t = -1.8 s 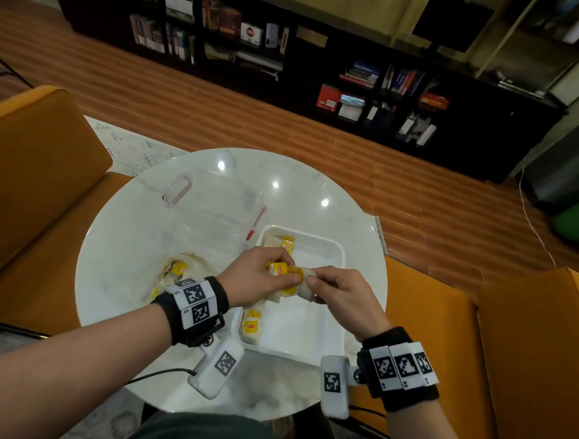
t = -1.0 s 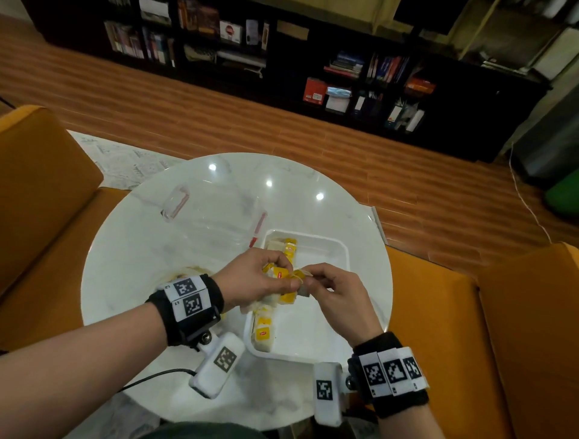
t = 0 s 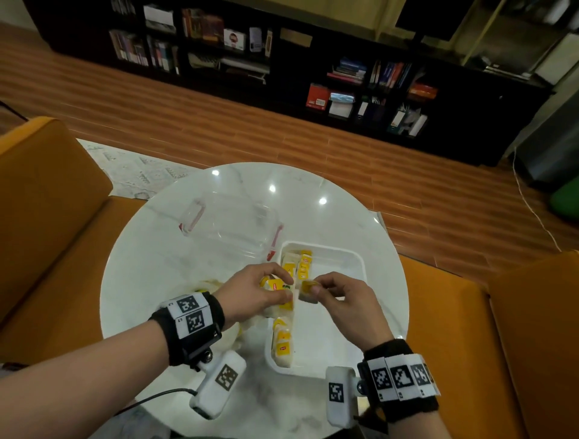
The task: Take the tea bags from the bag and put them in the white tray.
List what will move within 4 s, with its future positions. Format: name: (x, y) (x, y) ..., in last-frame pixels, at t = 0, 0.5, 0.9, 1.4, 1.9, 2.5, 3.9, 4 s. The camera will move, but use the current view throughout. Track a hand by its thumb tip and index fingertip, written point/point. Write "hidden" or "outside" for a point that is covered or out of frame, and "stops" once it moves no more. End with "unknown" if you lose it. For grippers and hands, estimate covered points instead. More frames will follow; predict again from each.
bunch of yellow-tagged tea bags: (273, 290) (247, 298) (234, 297) (245, 287) (279, 304) (263, 318) (265, 304) (268, 304)
tea bag with yellow tag: hidden (262, 298) (251, 293) (267, 282) (314, 282) (326, 284) hidden hidden
left hand: (294, 294)/(293, 284) (255, 291)/(262, 289) (250, 290)/(248, 282) (259, 280)/(263, 267) (293, 294)/(298, 285) (269, 304)/(283, 297) (283, 283)/(284, 274) (284, 281)/(289, 274)
right hand: (314, 287)/(312, 289) (307, 291)/(305, 293) (304, 284)/(306, 283) (278, 280)/(278, 276) (320, 281)/(319, 278) (331, 282)/(333, 278) (283, 280)/(287, 283) (289, 283)/(292, 288)

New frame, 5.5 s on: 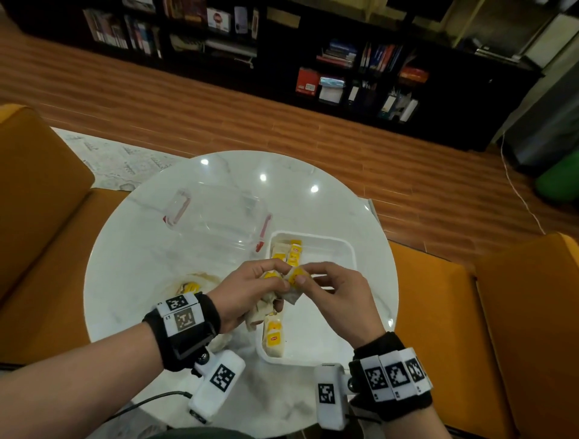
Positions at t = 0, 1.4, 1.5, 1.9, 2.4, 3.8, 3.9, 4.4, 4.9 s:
bunch of yellow-tagged tea bags: (265, 300) (229, 298) (233, 295) (252, 299) (284, 315) (233, 302) (229, 300) (222, 288) (221, 298)
tea bag with yellow tag: hidden hidden hidden (272, 290) (311, 289) (296, 295) (293, 296) (294, 311) (294, 299)
left hand: (291, 287)/(298, 281) (233, 283)/(249, 275) (236, 279)/(253, 274) (258, 281)/(273, 275) (309, 296)/(304, 290) (241, 289)/(251, 277) (236, 284)/(245, 273) (225, 273)/(236, 258) (224, 279)/(234, 265)
right hand: (299, 275)/(301, 268) (289, 271)/(291, 272) (276, 274)/(277, 276) (279, 287)/(279, 291) (326, 278)/(322, 275) (301, 294)/(300, 296) (299, 295)/(298, 296) (299, 308)/(299, 308) (292, 295)/(305, 288)

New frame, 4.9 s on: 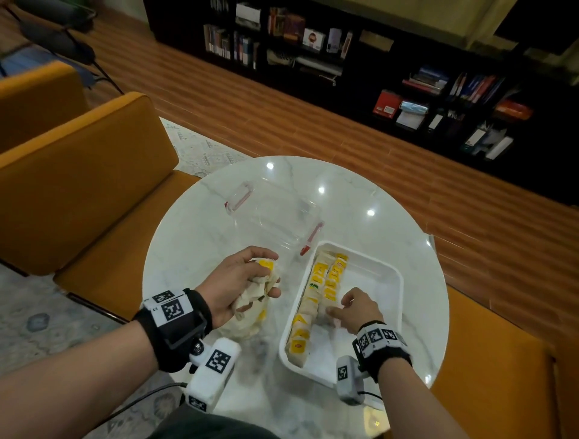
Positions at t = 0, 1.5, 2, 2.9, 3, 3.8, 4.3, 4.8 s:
bunch of yellow-tagged tea bags: (258, 288) (326, 322) (316, 313) (304, 296) (304, 296) (313, 319) (317, 320) (318, 303)
tea bag with yellow tag: hidden (354, 293) (367, 279) (324, 318) stops
tea bag with yellow tag: hidden hidden hidden hidden hidden (338, 310) (359, 303) (371, 290)
left hand: (265, 271)/(278, 259) (352, 313)/(349, 299) (333, 294)/(339, 290) (313, 286)/(313, 275) (313, 286)/(313, 274) (339, 288)/(345, 298) (352, 290)/(351, 299) (334, 277)/(334, 282)
right hand: (326, 308)/(341, 305) (361, 282)/(360, 291) (372, 275)/(374, 276) (325, 322)/(333, 317) (323, 318)/(334, 313) (345, 316)/(347, 311) (354, 310)/(365, 284) (370, 287)/(378, 284)

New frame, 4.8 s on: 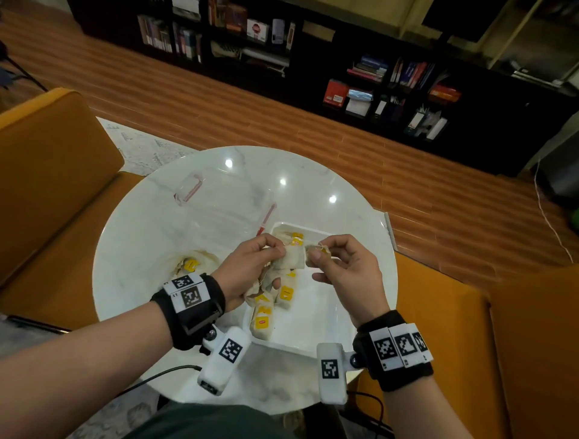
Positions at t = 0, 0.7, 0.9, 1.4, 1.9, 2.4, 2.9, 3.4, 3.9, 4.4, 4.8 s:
bunch of yellow-tagged tea bags: (271, 274) (248, 274) (247, 273) (239, 267) (237, 272) (248, 272) (243, 276) (247, 262) (235, 259) (233, 267) (243, 274)
tea bag with yellow tag: (316, 254) (297, 258) (278, 264) (278, 241) (281, 242) (275, 258) (273, 260) (296, 284) (282, 303) stops
tea bag with yellow tag: hidden hidden hidden hidden hidden hidden hidden (264, 256) (249, 253) (255, 257) (268, 266)
left hand: (284, 249)/(283, 253) (263, 261)/(282, 258) (276, 257)/(285, 264) (276, 246)/(276, 249) (274, 248)/(277, 250) (277, 249)/(275, 256) (276, 251)/(278, 260) (248, 256)/(266, 251) (245, 252)/(252, 248) (253, 257)/(255, 248) (268, 259)/(277, 254)
right hand: (315, 252)/(322, 248) (304, 258)/(307, 248) (285, 262)/(292, 242) (288, 248)/(291, 246) (292, 247)/(295, 242) (293, 254)/(288, 248) (289, 266)/(293, 259) (298, 282)/(291, 276) (289, 303)/(289, 299) (284, 287)/(291, 288) (277, 267)/(272, 254)

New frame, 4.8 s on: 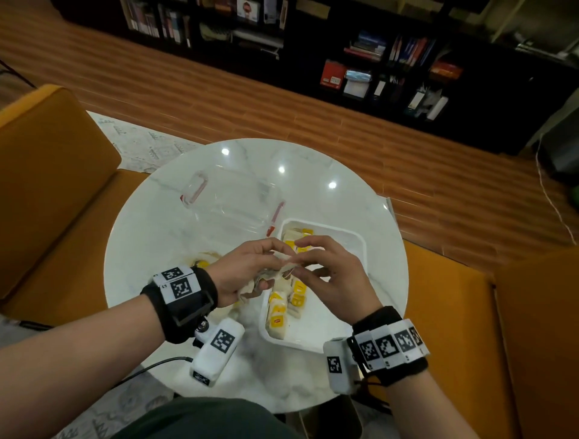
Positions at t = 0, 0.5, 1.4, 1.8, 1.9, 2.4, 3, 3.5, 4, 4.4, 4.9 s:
bunch of yellow-tagged tea bags: (261, 279) (276, 299) (275, 289) (262, 280) (261, 281) (264, 276) (278, 295) (262, 306) hidden hidden hidden
tea bag with yellow tag: (285, 269) (318, 262) (324, 274) (299, 319) (297, 314) (298, 310) (303, 317) (303, 317) hidden hidden hidden
tea bag with yellow tag: hidden hidden hidden hidden hidden (273, 270) (296, 286) (310, 279) (299, 321) (297, 317) (301, 321)
tea bag with yellow tag: hidden hidden hidden hidden hidden hidden hidden hidden hidden (262, 291) (293, 277)
left hand: (285, 263)/(294, 257) (316, 274)/(317, 272) (289, 271)/(298, 269) (268, 271)/(285, 262) (267, 271)/(280, 261) (274, 263)/(272, 255) (304, 279)/(313, 261) (285, 265)/(289, 272) (249, 291)/(263, 270) (267, 288)/(269, 266) (298, 276)/(293, 249)
right hand: (296, 271)/(290, 258) (329, 264)/(329, 254) (334, 267)/(333, 267) (305, 309)/(302, 310) (307, 309)/(301, 308) (303, 306)/(303, 300) (313, 287)/(306, 277) (326, 276)/(326, 275) (308, 310)/(304, 313) (305, 307)/(302, 310) (301, 282)/(303, 257)

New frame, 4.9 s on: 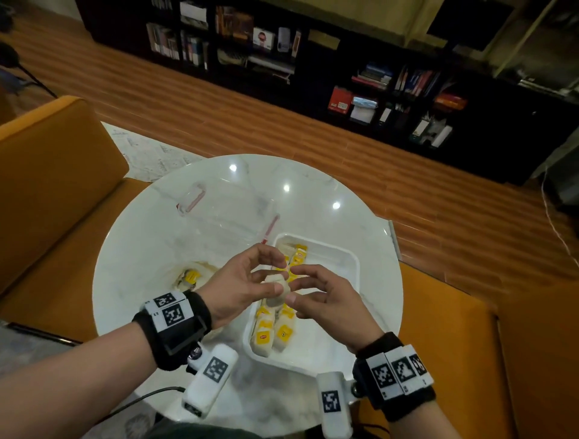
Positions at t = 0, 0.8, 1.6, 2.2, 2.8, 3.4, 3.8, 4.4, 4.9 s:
tea bag with yellow tag: (276, 290) (295, 293) (284, 349) (284, 344) hidden hidden (272, 338) (272, 338) hidden
clear plastic bag of tea bags: (194, 282) (194, 282) (194, 282) (194, 282) (181, 293) (180, 294) (182, 297) (190, 303) (182, 303)
left hand: (282, 289)/(280, 262) (297, 292)/(293, 292) (259, 340)/(261, 302) (263, 326)/(262, 299) (164, 295)/(172, 287) (163, 294)/(172, 280) (162, 295)/(168, 291) (185, 306)/(187, 296) (172, 285)/(165, 283)
right hand: (284, 295)/(290, 271) (294, 290)/(302, 267) (289, 340)/(286, 342) (286, 338)/(293, 332) (183, 312)/(198, 321) (195, 289)/(210, 287) (190, 302)/(221, 277) (202, 304)/(212, 290) (205, 290)/(208, 290)

